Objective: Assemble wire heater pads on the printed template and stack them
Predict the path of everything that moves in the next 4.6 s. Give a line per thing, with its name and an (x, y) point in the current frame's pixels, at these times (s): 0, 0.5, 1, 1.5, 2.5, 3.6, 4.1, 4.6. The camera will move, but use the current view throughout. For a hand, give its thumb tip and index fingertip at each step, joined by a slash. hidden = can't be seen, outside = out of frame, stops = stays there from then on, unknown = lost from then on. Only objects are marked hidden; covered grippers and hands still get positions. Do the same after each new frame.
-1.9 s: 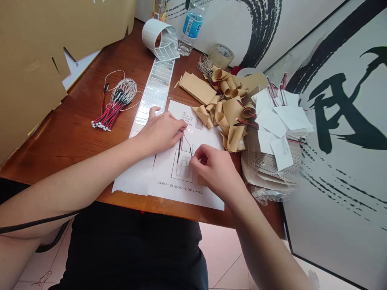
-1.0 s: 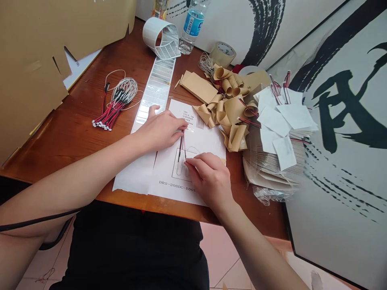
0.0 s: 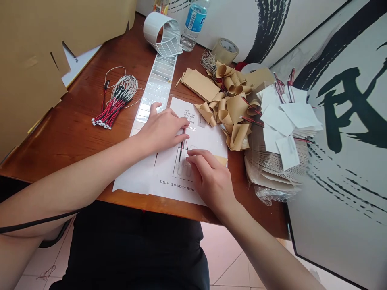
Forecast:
left hand: (187, 135)/(187, 130) (186, 140)/(186, 129) (185, 140)/(185, 130) (186, 141)/(186, 130) (186, 159)/(187, 127) stops
right hand: (197, 162)/(183, 163) (187, 164)/(183, 174) (187, 162)/(182, 169) (192, 165)/(184, 168) (204, 147)/(196, 145) (189, 151)/(184, 155) (193, 152)/(185, 159) (193, 153)/(188, 158)

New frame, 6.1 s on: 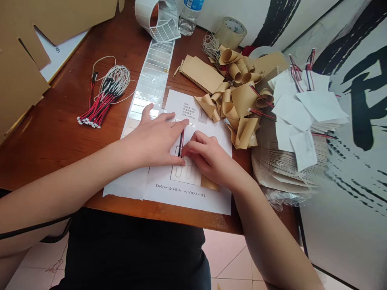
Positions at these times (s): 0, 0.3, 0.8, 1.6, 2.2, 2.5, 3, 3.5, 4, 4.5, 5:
left hand: (185, 158)/(187, 122) (185, 159)/(187, 123) (185, 159)/(187, 121) (185, 159)/(186, 122) (185, 159)/(187, 123) (185, 159)/(187, 123) (184, 152)/(187, 122) (185, 149)/(187, 123) stops
right hand: (190, 150)/(182, 158) (190, 149)/(188, 153) (189, 151)/(186, 156) (186, 149)/(185, 154) (186, 152)/(186, 156) (187, 152)/(188, 156) (187, 153)/(186, 156) (194, 152)/(189, 157) (193, 155)/(188, 160) (197, 155)/(191, 160) (197, 155)/(187, 160)

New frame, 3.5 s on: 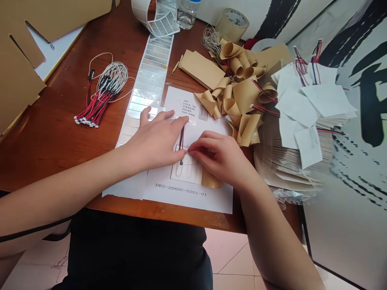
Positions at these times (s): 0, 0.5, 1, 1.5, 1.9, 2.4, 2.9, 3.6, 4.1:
right hand: (194, 151)/(189, 156) (193, 153)/(188, 159) (197, 154)/(191, 158) (197, 153)/(187, 158) (196, 154)/(187, 158) (201, 152)/(191, 156) (200, 153)/(191, 160) (198, 153)/(190, 159) (206, 152)/(195, 157)

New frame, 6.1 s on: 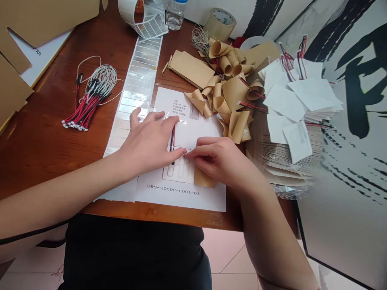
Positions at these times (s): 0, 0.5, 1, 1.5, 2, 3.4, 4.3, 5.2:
right hand: (196, 156)/(184, 163) (198, 154)/(186, 160) (197, 154)/(185, 161) (201, 156)/(192, 155) (200, 158)/(194, 163) (192, 166)/(190, 168) (185, 181)/(180, 186) (185, 181)/(182, 188)

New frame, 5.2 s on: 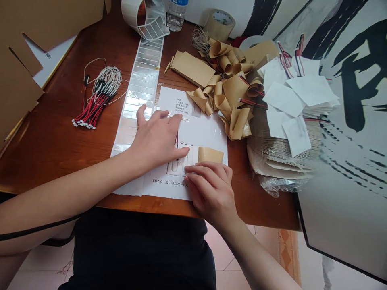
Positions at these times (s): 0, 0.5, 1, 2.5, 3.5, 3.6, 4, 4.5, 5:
white heater wire with red and black leads: (177, 147) (177, 147) (178, 148) (178, 149) (178, 149) (177, 149) (178, 148) (177, 153) (178, 133)
left hand: (187, 147)/(183, 121) (186, 144)/(183, 120) (188, 148)/(182, 119) (189, 149)/(183, 120) (188, 149)/(183, 120) (188, 149)/(184, 121) (188, 147)/(183, 120) (178, 120)/(183, 113) (182, 181)/(183, 181)

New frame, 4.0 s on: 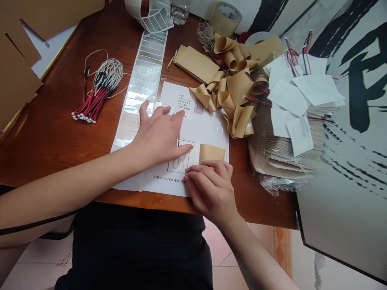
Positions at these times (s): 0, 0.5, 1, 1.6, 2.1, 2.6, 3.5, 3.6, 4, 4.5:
white heater wire with red and black leads: (179, 145) (178, 150) (180, 129) stops
left hand: (190, 144)/(185, 117) (180, 116)/(186, 109) (183, 178)/(184, 178) (177, 168)/(177, 173) (181, 168)/(176, 173) (178, 163)/(178, 168) stops
right hand: (189, 174)/(187, 181) (188, 176)/(188, 181) (196, 176)/(193, 179) (203, 172)/(193, 170) (199, 173)/(189, 171) (201, 173)/(190, 172) stops

